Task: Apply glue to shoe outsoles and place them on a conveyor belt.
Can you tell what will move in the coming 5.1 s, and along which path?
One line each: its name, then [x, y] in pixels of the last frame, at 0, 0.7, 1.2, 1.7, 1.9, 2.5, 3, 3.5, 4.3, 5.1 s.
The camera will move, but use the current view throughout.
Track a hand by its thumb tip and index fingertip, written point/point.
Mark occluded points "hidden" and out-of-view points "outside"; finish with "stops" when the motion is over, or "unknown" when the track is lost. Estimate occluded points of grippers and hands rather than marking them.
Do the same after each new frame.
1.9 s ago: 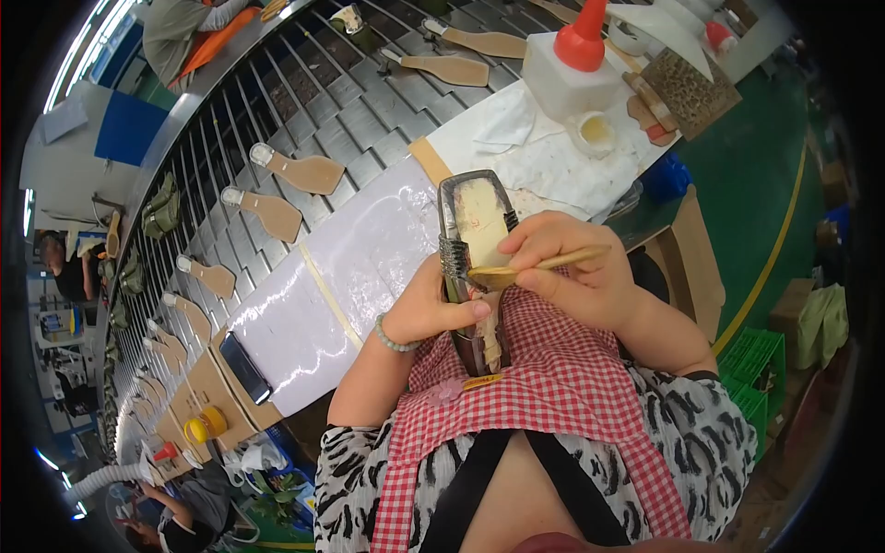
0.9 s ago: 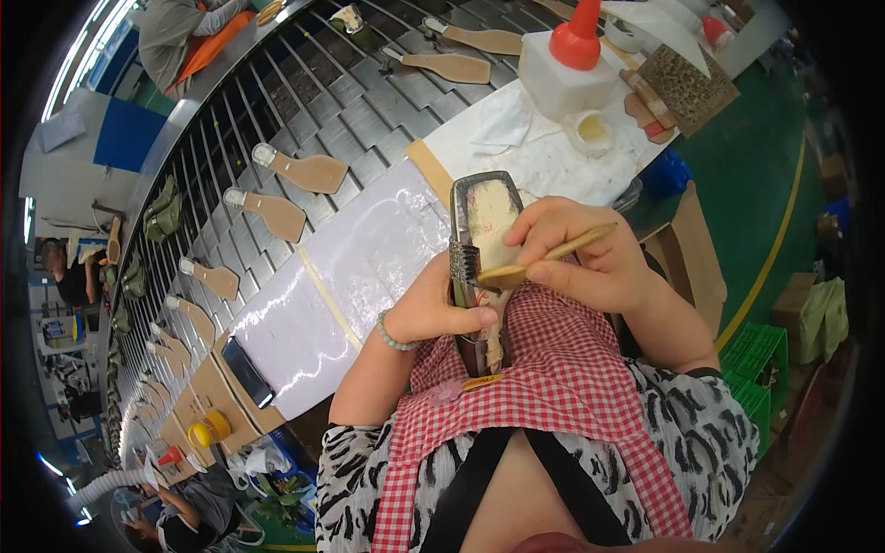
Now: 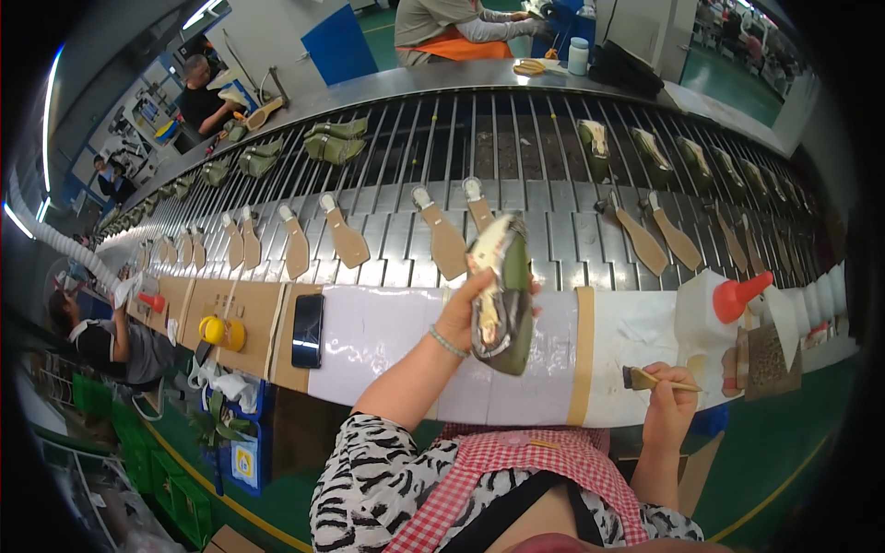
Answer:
wooden glue brush: [658, 383] [627, 334] [613, 362] [581, 383] [585, 379] [583, 370] [580, 366] [580, 367] [541, 368] [538, 368]
silver-strapped shoe on green last: [501, 293] [493, 141] [505, 145] stops
left hand: [490, 269]/[524, 263] [503, 145]/[488, 136] [495, 149]/[490, 146] outside/[368, 548] outside unknown
right hand: [659, 384]/[662, 376] [626, 333]/[627, 332] [612, 360]/[611, 357] [580, 381]/[580, 378] [582, 379]/[582, 374] [583, 366]/[584, 362] [579, 363]/[579, 360] [578, 368]/[578, 364] [536, 367]/[535, 362] [534, 369]/[532, 363]

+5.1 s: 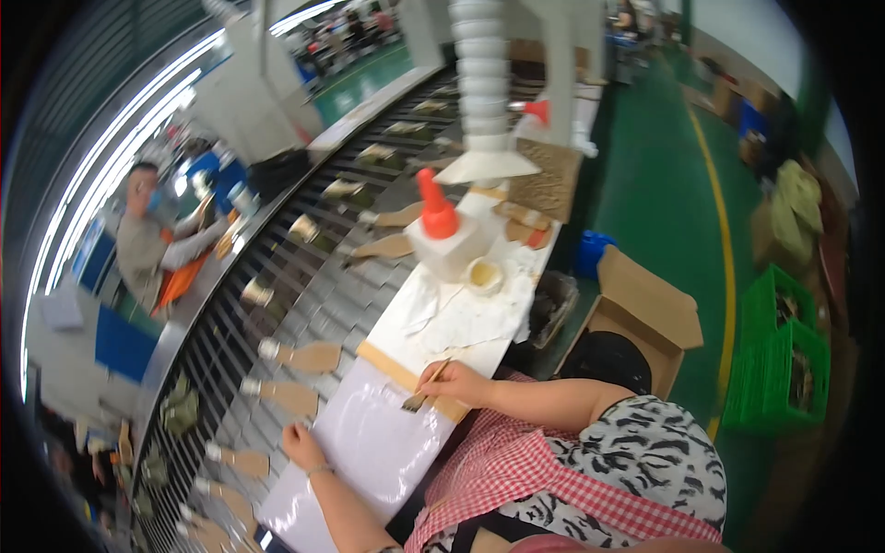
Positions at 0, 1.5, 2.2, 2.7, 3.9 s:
wooden glue brush: [426, 386] [428, 390] [426, 389] [423, 393] [419, 358]
silver-strapped shoe on green last: [184, 411] [184, 411] [184, 411] [184, 411] [224, 375]
left hand: [298, 422]/[302, 427] [300, 428]/[300, 428] [299, 426]/[300, 427] [300, 431]/[301, 433] [254, 402]/[232, 396]
right hand: [423, 389]/[419, 388] [425, 389]/[421, 388] [423, 392]/[419, 392] [420, 398]/[417, 398] [418, 355]/[418, 353]

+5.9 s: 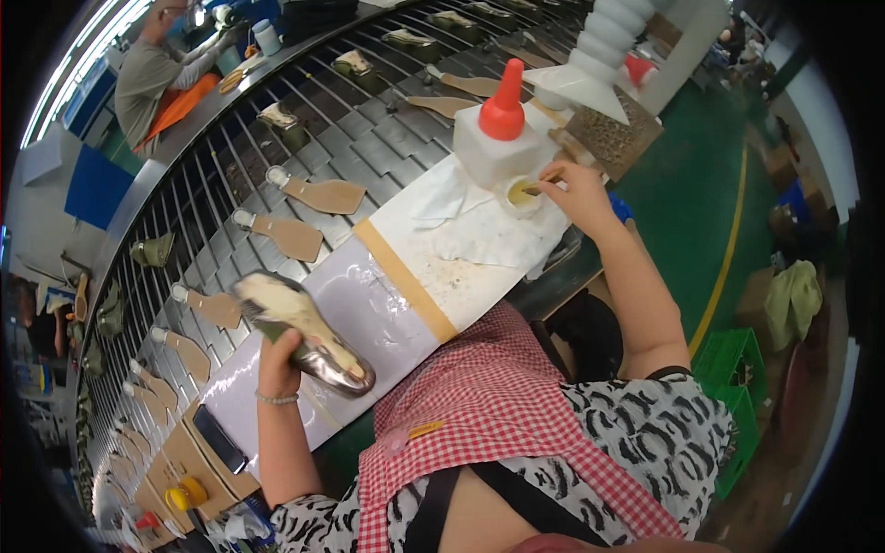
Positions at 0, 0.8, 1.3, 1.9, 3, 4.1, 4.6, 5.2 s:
wooden glue brush: [539, 188] [554, 188] [559, 199] [438, 351] [444, 339] [431, 353] [462, 323] [405, 288]
silver-strapped shoe on green last: [304, 332] [330, 322] [364, 352] [384, 360] [329, 370] [341, 387] [350, 388] [346, 417]
left hand: [292, 332]/[294, 305] [365, 328]/[319, 290] [430, 348]/[363, 306] [421, 353]/[380, 319] [395, 365]/[355, 328] [406, 386]/[408, 340] [416, 388]/[418, 337] [454, 411]/[436, 352]
right hand: [544, 182]/[547, 177] [558, 180]/[555, 182] [575, 192]/[563, 189] [438, 361]/[429, 352] [442, 351]/[431, 336] [426, 362]/[419, 353] [452, 340]/[443, 329] [428, 308]/[420, 303]

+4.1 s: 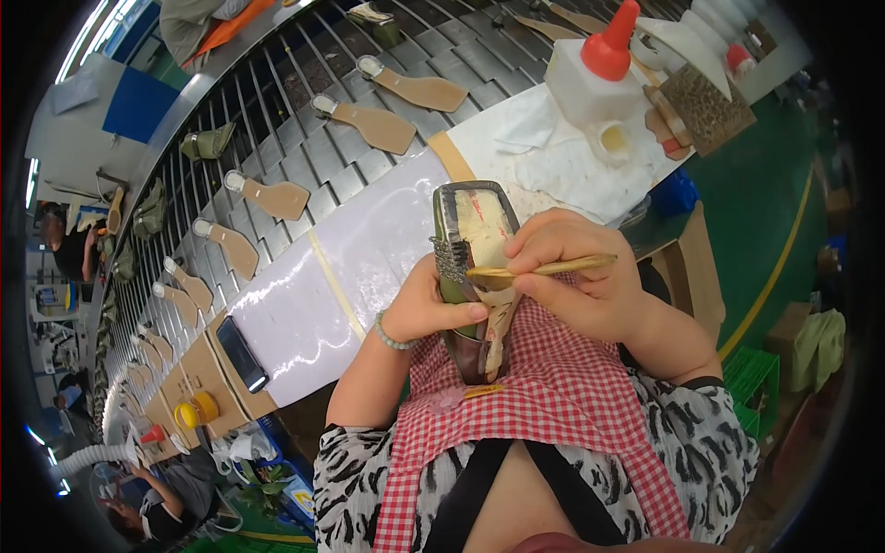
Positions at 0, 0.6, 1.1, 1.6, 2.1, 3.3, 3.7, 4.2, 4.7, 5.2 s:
wooden glue brush: [536, 271] [577, 243] [504, 198] [582, 236] [573, 223] [515, 250] [484, 244] [507, 244] [497, 255] [495, 261]
silver-strapped shoe on green last: [477, 276] [491, 275] [530, 287] [517, 284] [496, 275] [421, 296] [395, 280] stops
left hand: [485, 308]/[493, 258] [496, 312]/[504, 257] [534, 345]/[523, 276] [526, 332]/[514, 227] [497, 305]/[490, 220] [425, 318]/[436, 278] [438, 289]/[419, 276] [448, 296]/[439, 291] stops
right hand: [527, 280]/[525, 267] [560, 261]/[556, 246] [527, 225]/[516, 218] [550, 246]/[528, 223] [548, 235]/[538, 222] [487, 294]/[498, 265] [458, 287]/[470, 256] [495, 270]/[483, 251] [498, 249]/[485, 249] [496, 256]/[483, 255]

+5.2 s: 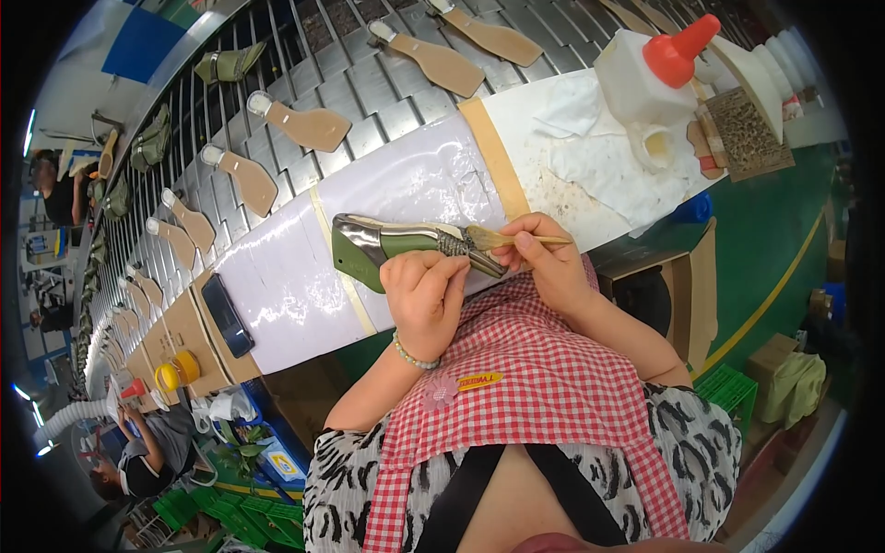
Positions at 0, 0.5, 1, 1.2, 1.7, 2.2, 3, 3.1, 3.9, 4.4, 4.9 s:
wooden glue brush: [516, 239] [524, 234] [513, 243] [510, 247] [516, 238] [505, 245] [614, 213] [635, 227] [582, 191] [558, 168] [530, 155]
silver-strapped shoe on green last: [409, 247] [408, 247] [409, 248] [407, 250] [409, 252] [404, 254] [417, 242] [396, 181] outside outside outside
silver-strapped shoe on green last: [228, 64] [228, 64] [228, 64] [228, 64] [228, 64] [228, 64] [228, 64] [228, 64] [228, 64] [226, 43] [222, 72]
left hand: [462, 269]/[462, 261] [462, 274]/[466, 261] [463, 272]/[469, 258] [460, 275]/[467, 259] [462, 279]/[468, 263] [457, 281]/[464, 266] [416, 264]/[424, 224] [386, 196]/[409, 166] outside [224, 16]/outside [205, 80]/[191, 57]
right hand: [519, 235]/[504, 230] [531, 234]/[514, 224] [514, 249]/[501, 238] [510, 251]/[497, 241] [516, 241]/[501, 235] [506, 241]/[492, 239] [618, 216]/[606, 201] [641, 229]/[628, 214] [592, 195]/[576, 182] [561, 172]/[555, 162] [543, 156]/[537, 145]

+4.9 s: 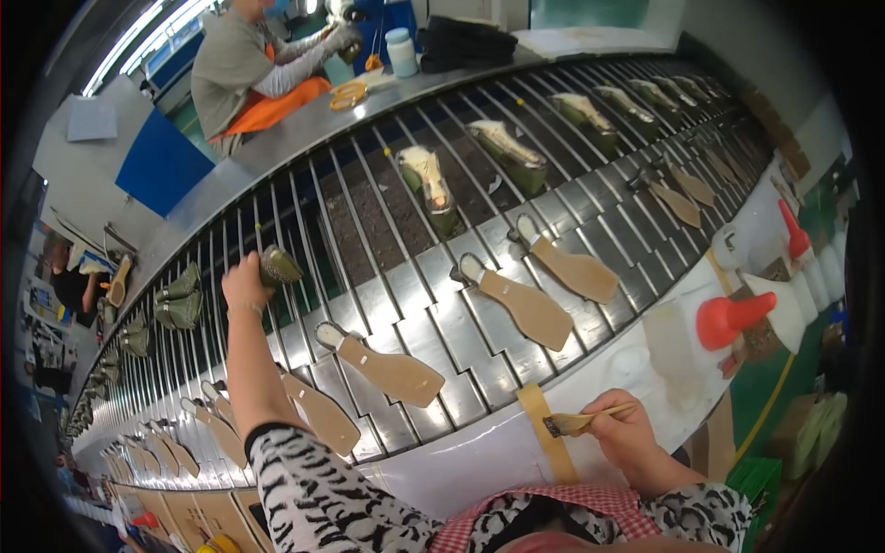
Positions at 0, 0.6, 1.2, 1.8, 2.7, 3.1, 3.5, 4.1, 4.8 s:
wooden glue brush: [586, 419] [720, 413] [691, 388] [695, 381] outside outside outside outside outside
silver-strapped shoe on green last: [270, 270] [323, 390] [408, 440] [436, 448] [507, 483] [513, 494] stops
left hand: [268, 289]/[255, 258] [306, 474]/[311, 422] [495, 526]/[457, 489] [533, 502]/[508, 479] [525, 507]/[510, 487] [540, 523]/[524, 514] stops
right hand: [596, 418]/[590, 410] [718, 418]/[718, 409] [693, 388]/[694, 381] [699, 380]/[695, 375] outside outside outside outside outside

